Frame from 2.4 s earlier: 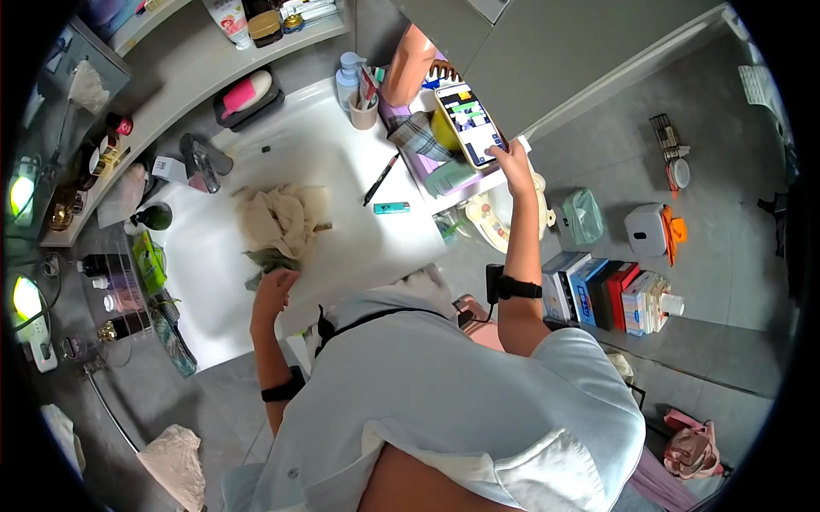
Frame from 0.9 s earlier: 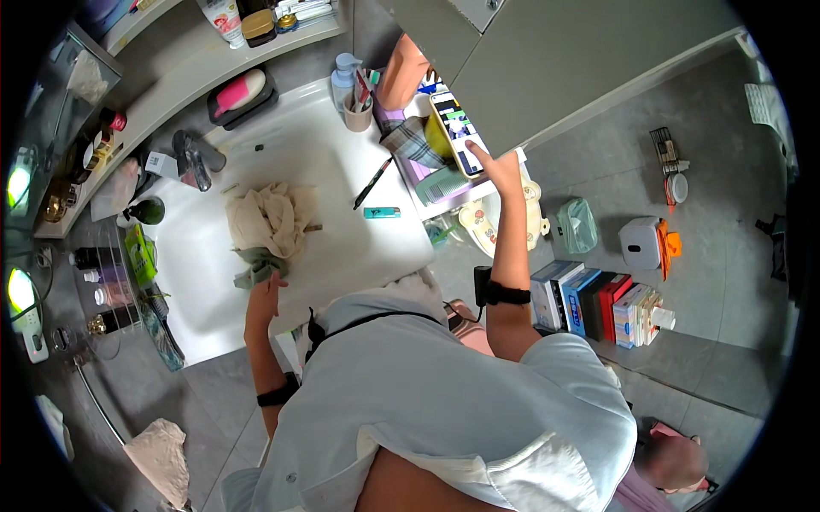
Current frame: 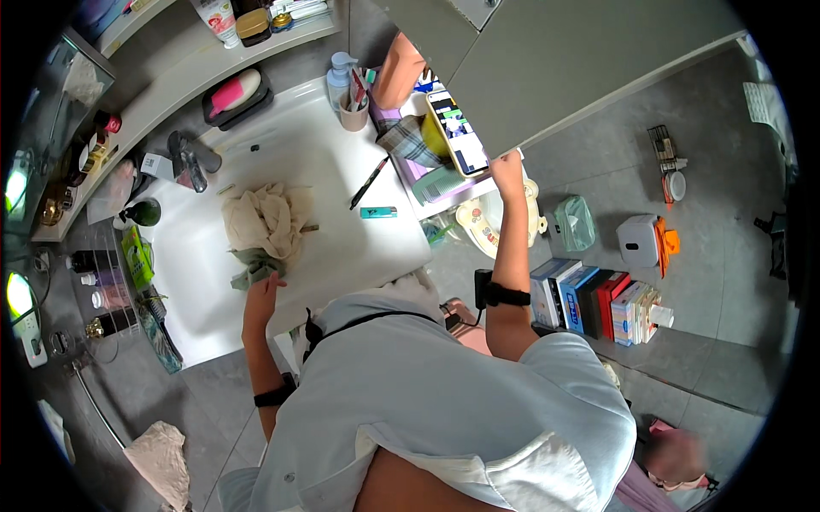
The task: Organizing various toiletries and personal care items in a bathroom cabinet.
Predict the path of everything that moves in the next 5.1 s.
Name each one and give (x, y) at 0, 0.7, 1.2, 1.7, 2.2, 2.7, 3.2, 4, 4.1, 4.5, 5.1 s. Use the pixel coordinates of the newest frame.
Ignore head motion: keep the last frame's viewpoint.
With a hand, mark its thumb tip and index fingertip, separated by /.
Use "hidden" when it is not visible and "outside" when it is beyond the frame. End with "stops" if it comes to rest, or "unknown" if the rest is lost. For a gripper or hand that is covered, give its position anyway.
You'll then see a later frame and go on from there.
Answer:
left hand: (276, 271)/(280, 284) (276, 273)/(281, 286) (277, 273)/(283, 286) (288, 285)/(286, 286) stops
right hand: (481, 148)/(485, 131) (464, 143)/(484, 122) (498, 150)/(492, 140) (478, 151)/(486, 134) (477, 152)/(487, 135) (481, 148)/(489, 131) (476, 148)/(488, 129) (476, 150)/(486, 131) (478, 149)/(488, 132) (483, 147)/(491, 130) (490, 139)/(492, 129)

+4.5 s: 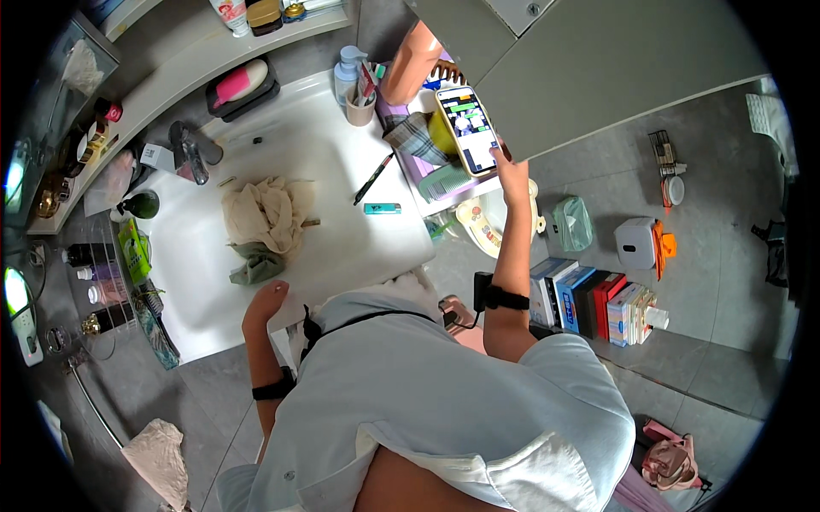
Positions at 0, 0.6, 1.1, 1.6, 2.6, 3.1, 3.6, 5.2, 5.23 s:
left hand: (285, 283)/(284, 284) (285, 283)/(283, 283) (284, 284)/(284, 285) (283, 283)/(283, 284) (281, 283)/(282, 285) (281, 284)/(281, 288) (284, 286)/(283, 284) (289, 257)/(287, 257) (287, 255)/(285, 254)
right hand: (490, 147)/(498, 130) (498, 139)/(499, 129) (493, 145)/(500, 129) (488, 147)/(498, 129) (503, 153)/(508, 137) (491, 152)/(497, 133) (453, 148)/(490, 124) (390, 212)/(389, 198) (391, 213)/(390, 198)

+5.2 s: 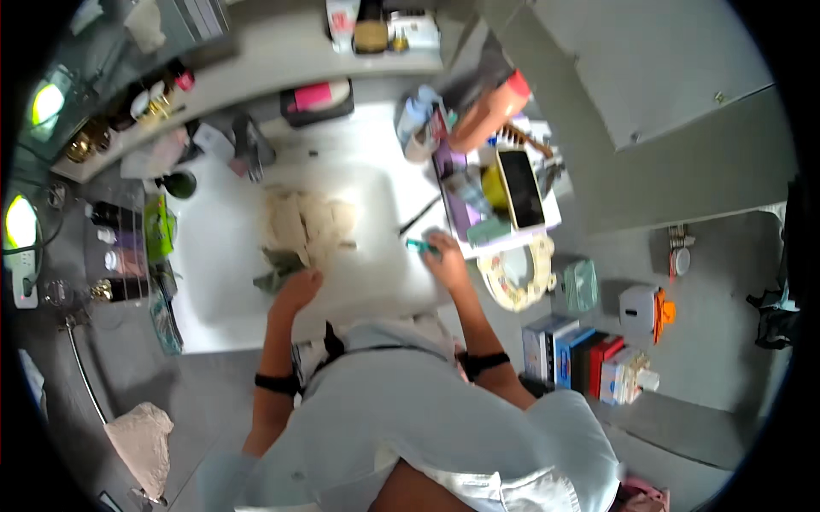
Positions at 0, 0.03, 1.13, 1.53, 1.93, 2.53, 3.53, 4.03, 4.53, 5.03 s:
small teal box: (422, 247) (422, 247) (390, 219) (391, 128) (418, 29) stops
black makeup pencil: (420, 215) (420, 215) (420, 215) (420, 215) (420, 215) (420, 215) (420, 215) (419, 215) (417, 214) (350, 146)
left hand: (322, 275)/(317, 274) (321, 273)/(317, 271) (364, 204)/(365, 190) (352, 124)/(353, 114) (399, 23)/(387, 13) (394, 45)/(398, 38) (338, 222)/(337, 230) (298, 286)/(302, 290) (295, 282)/(301, 282) (314, 170)/(320, 159)
right hand: (427, 250)/(429, 237) (427, 251)/(429, 237) (403, 228)/(402, 211) (389, 134)/(395, 117) (427, 33)/(418, 35) (417, 28)/(412, 33) (403, 238)/(400, 237) (413, 233)/(404, 218) (405, 220)/(402, 212) (334, 180)/(320, 159)

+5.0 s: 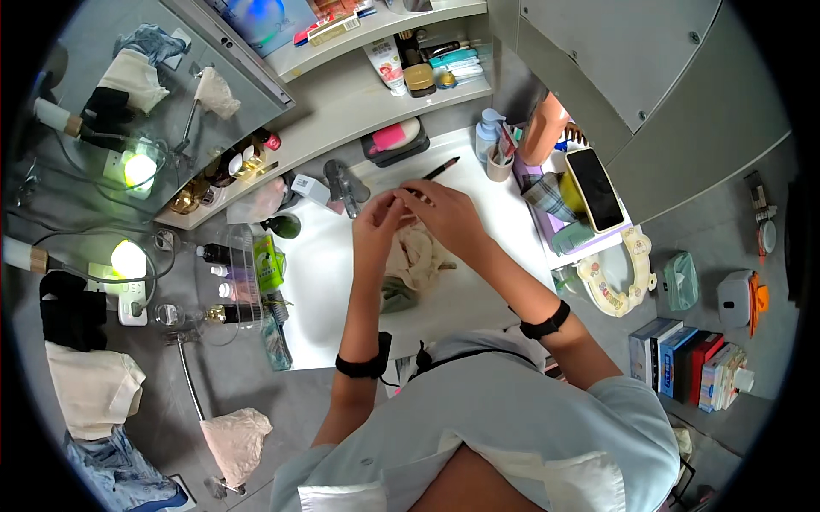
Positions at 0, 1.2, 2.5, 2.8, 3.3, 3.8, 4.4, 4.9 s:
black makeup pencil: (429, 175) (349, 98) hidden hidden (346, 102) stops
small beige and white box: (447, 266) (447, 266) (447, 266) (447, 266) (450, 269) (451, 268) (439, 203) (450, 66)
left hand: (400, 200)/(404, 191) (318, 103)/(317, 102) (394, 298)/(391, 299) (393, 300)/(390, 298) (399, 301)/(398, 303) (397, 301)/(394, 302) (417, 219)/(412, 189) (435, 79)/(434, 66)
right hand: (418, 207)/(402, 191) (378, 115)/(369, 109) (464, 273)/(466, 268) (465, 267)/(470, 262) (454, 278)/(447, 272) (458, 275)/(456, 275) (456, 205)/(448, 200) (464, 63)/(456, 51)

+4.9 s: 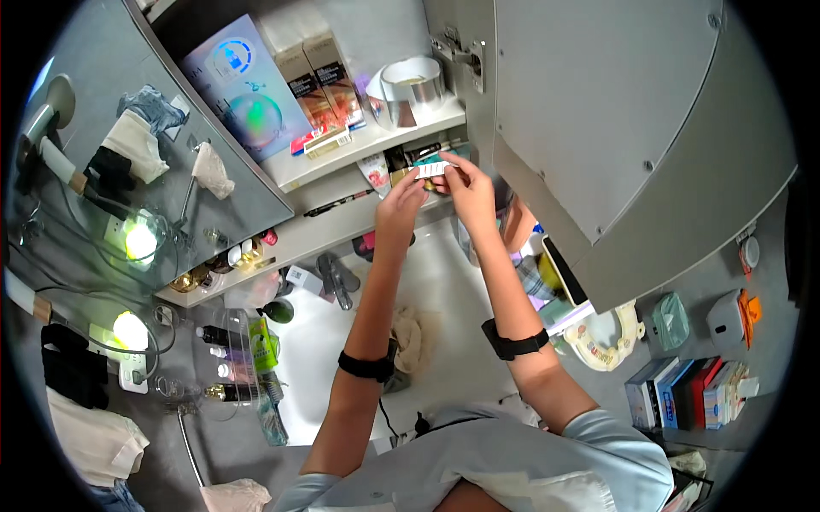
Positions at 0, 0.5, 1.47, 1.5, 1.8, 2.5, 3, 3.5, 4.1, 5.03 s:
small beige and white box: (433, 169) (428, 151) (426, 152) (426, 152) (426, 152) (426, 152) (426, 152) (426, 152) (426, 152) hidden
small flat gray strip: (265, 262) (265, 262) (265, 262) (265, 262) (265, 262) (265, 262) (265, 262) (270, 258) (282, 298) (356, 435)
left hand: (419, 183)/(419, 168) (411, 157)/(416, 150) (417, 166)/(419, 160) (416, 167)/(419, 162) (409, 248)/(426, 241) (357, 350)/(374, 341) (274, 290)/(268, 271) (276, 266)/(270, 254) (303, 299)/(297, 295) (353, 437)/(345, 431)
right hand: (446, 164)/(438, 151) (437, 149)/(437, 142) (440, 166)/(446, 151) (442, 168)/(446, 153) (453, 269)/(444, 256) (476, 478)/(439, 470) (491, 448)/(499, 450) (484, 438)/(480, 447) (480, 438)/(480, 441) (409, 385)/(399, 374)

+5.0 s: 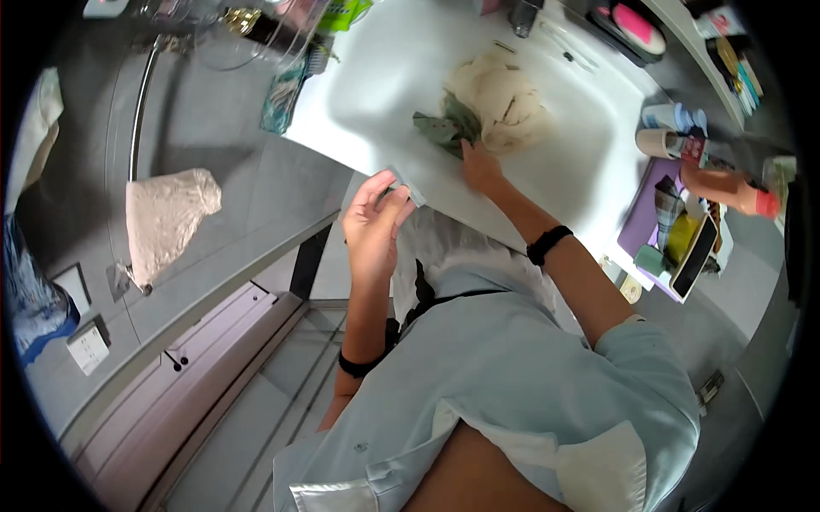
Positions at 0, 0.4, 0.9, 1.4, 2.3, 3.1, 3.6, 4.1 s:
small flat gray strip: (406, 188) (411, 188) (471, 151) (545, 195) (564, 208) (570, 193) (570, 201) (565, 195)
green cloth: (451, 127) (450, 121) (595, 189) (565, 179) (581, 211) (573, 225) (567, 236) (562, 238)
left hand: (399, 188)/(389, 170) (404, 191)/(398, 175) (461, 150)/(460, 136) (536, 191)/(537, 176) (550, 203)/(551, 190) (558, 184)/(563, 167) (550, 187)/(557, 170) (546, 182)/(551, 168)
right hand: (467, 160)/(466, 141) (465, 131)/(470, 123) (609, 205)/(615, 192) (579, 213)/(590, 185) (591, 211)/(605, 200) (585, 212)/(603, 182) (576, 223)/(585, 193) (575, 221)/(579, 205)

